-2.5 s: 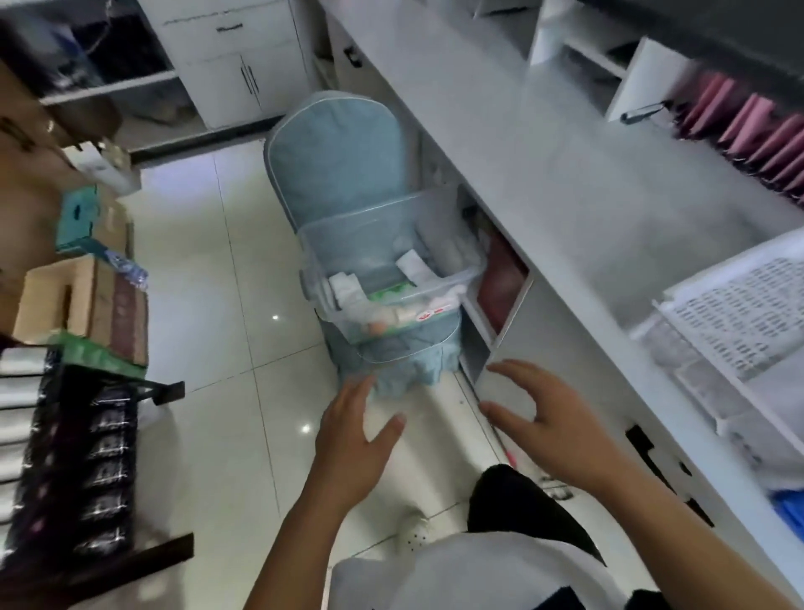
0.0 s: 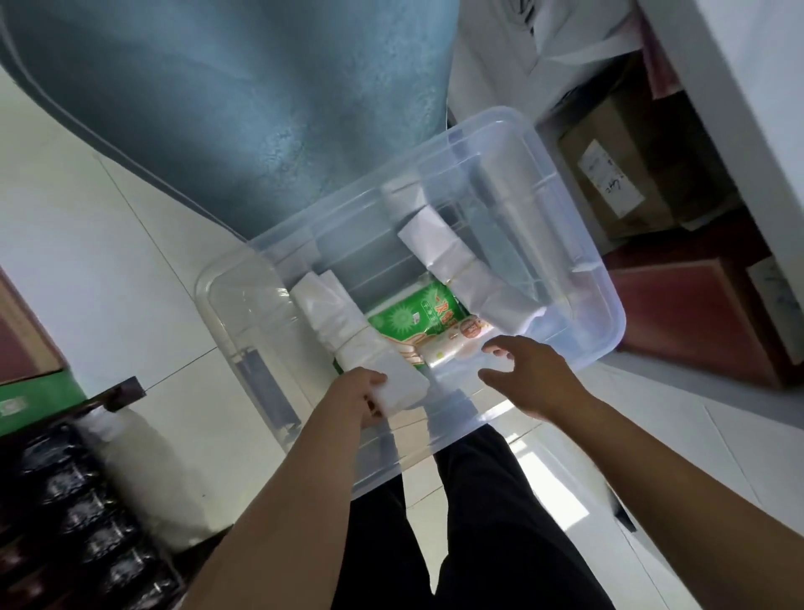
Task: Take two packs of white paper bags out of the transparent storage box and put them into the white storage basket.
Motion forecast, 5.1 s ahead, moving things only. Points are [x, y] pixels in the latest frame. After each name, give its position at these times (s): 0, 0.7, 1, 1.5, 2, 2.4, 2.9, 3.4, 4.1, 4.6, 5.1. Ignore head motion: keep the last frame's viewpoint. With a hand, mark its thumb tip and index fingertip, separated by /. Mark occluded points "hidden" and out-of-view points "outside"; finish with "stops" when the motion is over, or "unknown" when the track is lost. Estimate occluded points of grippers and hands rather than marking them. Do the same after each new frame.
white plastic bag bundle with rubber band: [357, 342] [424, 380] [413, 390] outside hidden hidden outside outside outside stops
left hand: [393, 382]/[383, 384] [400, 430]/[394, 371] [367, 413]/[376, 317] outside unknown
right hand: [478, 370]/[481, 348] [427, 346]/[426, 314] [449, 385]/[434, 292] outside unknown

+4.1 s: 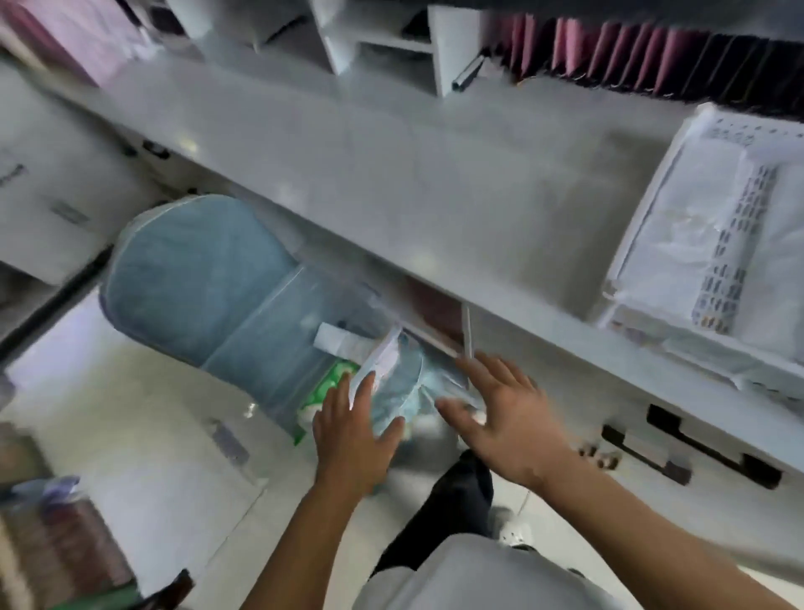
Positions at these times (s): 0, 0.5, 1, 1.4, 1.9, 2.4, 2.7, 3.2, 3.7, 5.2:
glossy white plastic bag bundle with rubber band: [354, 348] [354, 348] [354, 348] [356, 336] [335, 339] [330, 298] [478, 296] outside [731, 222] [691, 236]
left hand: [398, 420]/[365, 376] [319, 430]/[304, 421] [349, 354]/[353, 357] [366, 346]/[370, 352] [333, 350]/[335, 343] [316, 327]/[321, 302] [448, 329]/[461, 286] [643, 265]/[662, 238] [648, 227]/[680, 202] [410, 474]/[376, 418]
right hand: [435, 401]/[449, 359] [370, 408]/[385, 381] [366, 364]/[372, 347] [361, 359]/[371, 353] [361, 354]/[371, 343] [351, 295]/[359, 280] [505, 307]/[500, 276] outside [765, 212]/[774, 189] [463, 440]/[471, 391]

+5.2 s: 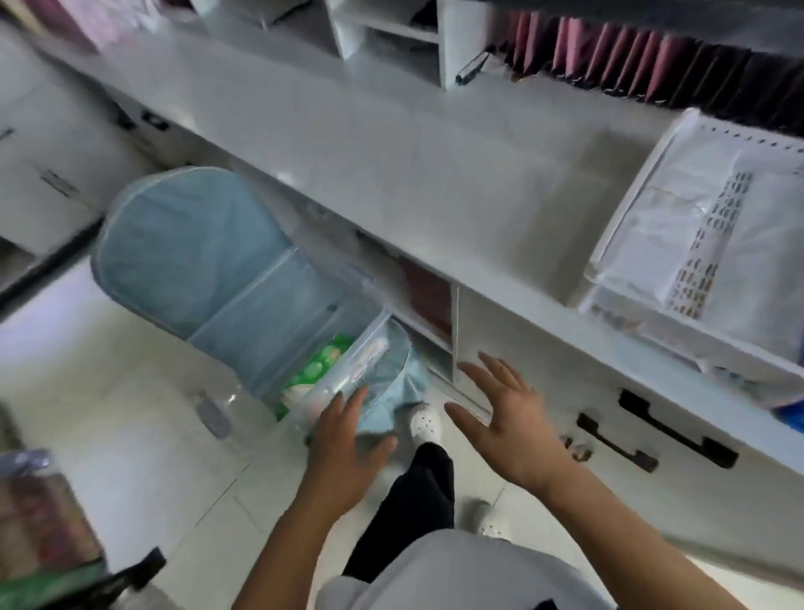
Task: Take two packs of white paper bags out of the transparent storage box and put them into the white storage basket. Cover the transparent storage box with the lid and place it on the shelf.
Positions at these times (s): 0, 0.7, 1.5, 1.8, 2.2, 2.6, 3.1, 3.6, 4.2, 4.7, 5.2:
transparent storage box: [283, 352] [283, 352] [254, 357] [251, 370] [250, 388] [293, 426] outside outside hidden outside outside
left hand: [392, 439]/[362, 387] [218, 437]/[206, 435] [154, 404]/[166, 412] [126, 418]/[134, 414] [126, 421]/[133, 414] [173, 390]/[186, 383] [416, 462]/[420, 443] outside unknown
right hand: [446, 405]/[455, 362] [324, 429]/[341, 402] [291, 314]/[310, 306] [298, 286]/[317, 300] [322, 310]/[330, 330] [393, 424]/[385, 436] outside unknown

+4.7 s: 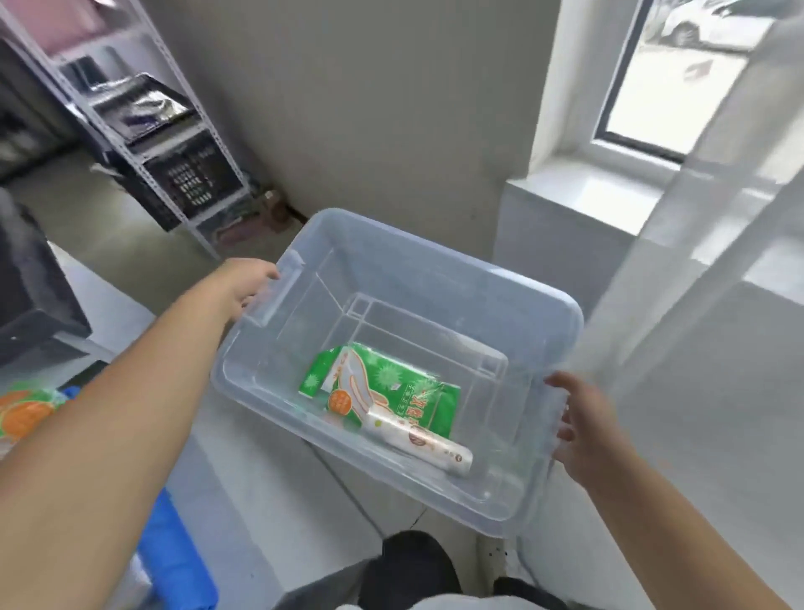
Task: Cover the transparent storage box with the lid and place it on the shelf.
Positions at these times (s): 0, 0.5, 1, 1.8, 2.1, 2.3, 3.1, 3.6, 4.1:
transparent storage box: [400, 371] [315, 252] [240, 191] [47, 203] [17, 176] [11, 166] [45, 170] [103, 203] [115, 206]
left hand: [278, 276]/[273, 279] [217, 234]/[219, 240] [150, 192]/[155, 197] outside outside outside [20, 157]/[23, 156] [88, 188]/[92, 190] [109, 182]/[112, 172]
right hand: [538, 375]/[538, 379] [385, 196]/[396, 201] [282, 131]/[286, 137] [46, 130]/[60, 138] [25, 111]/[40, 121] [31, 113]/[38, 119] [68, 167]/[67, 169] [117, 202]/[114, 203] [137, 210]/[136, 214]

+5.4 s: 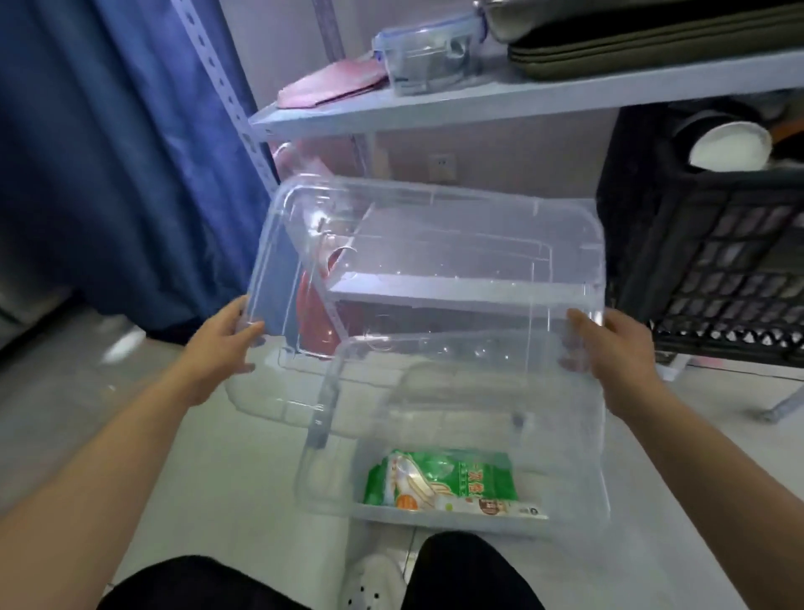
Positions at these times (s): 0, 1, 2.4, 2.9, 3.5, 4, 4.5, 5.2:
transparent storage box: [452, 440] [452, 440] [452, 440] [452, 440] [452, 440] [442, 439] [431, 345] [435, 278]
transparent box lid: [421, 302] [442, 428] [444, 420] [442, 421] [447, 420] [443, 420] [435, 318] [437, 244]
left hand: [262, 318]/[268, 294] [318, 424]/[305, 407] [406, 437]/[399, 399] [407, 437]/[400, 398] [337, 466]/[316, 419] [315, 478]/[314, 464] [259, 393]/[274, 379] [282, 293]/[293, 282]
right hand: [568, 311]/[570, 317] [512, 414]/[517, 376] [572, 429]/[600, 419] [569, 428]/[583, 426] [582, 481]/[591, 469] [578, 504]/[573, 475] [603, 449]/[598, 409] [578, 316]/[582, 284]

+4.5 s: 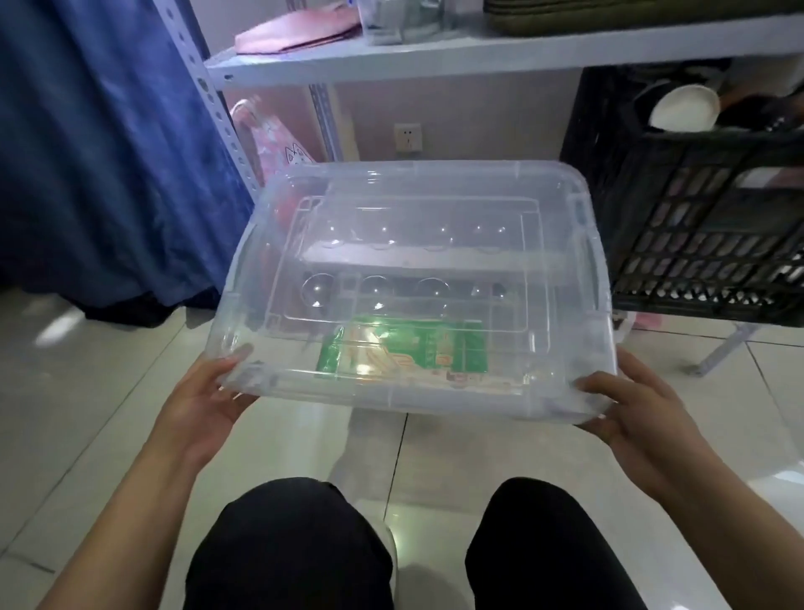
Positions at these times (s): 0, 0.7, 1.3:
transparent storage box: [412, 308] [415, 242] [419, 196]
transparent box lid: [415, 283] [416, 210] [425, 127]
left hand: [236, 360]/[250, 347] [257, 258]/[268, 248] [313, 166]/[301, 154]
right hand: [573, 393]/[568, 359] [552, 273]/[555, 244] [530, 154]/[537, 147]

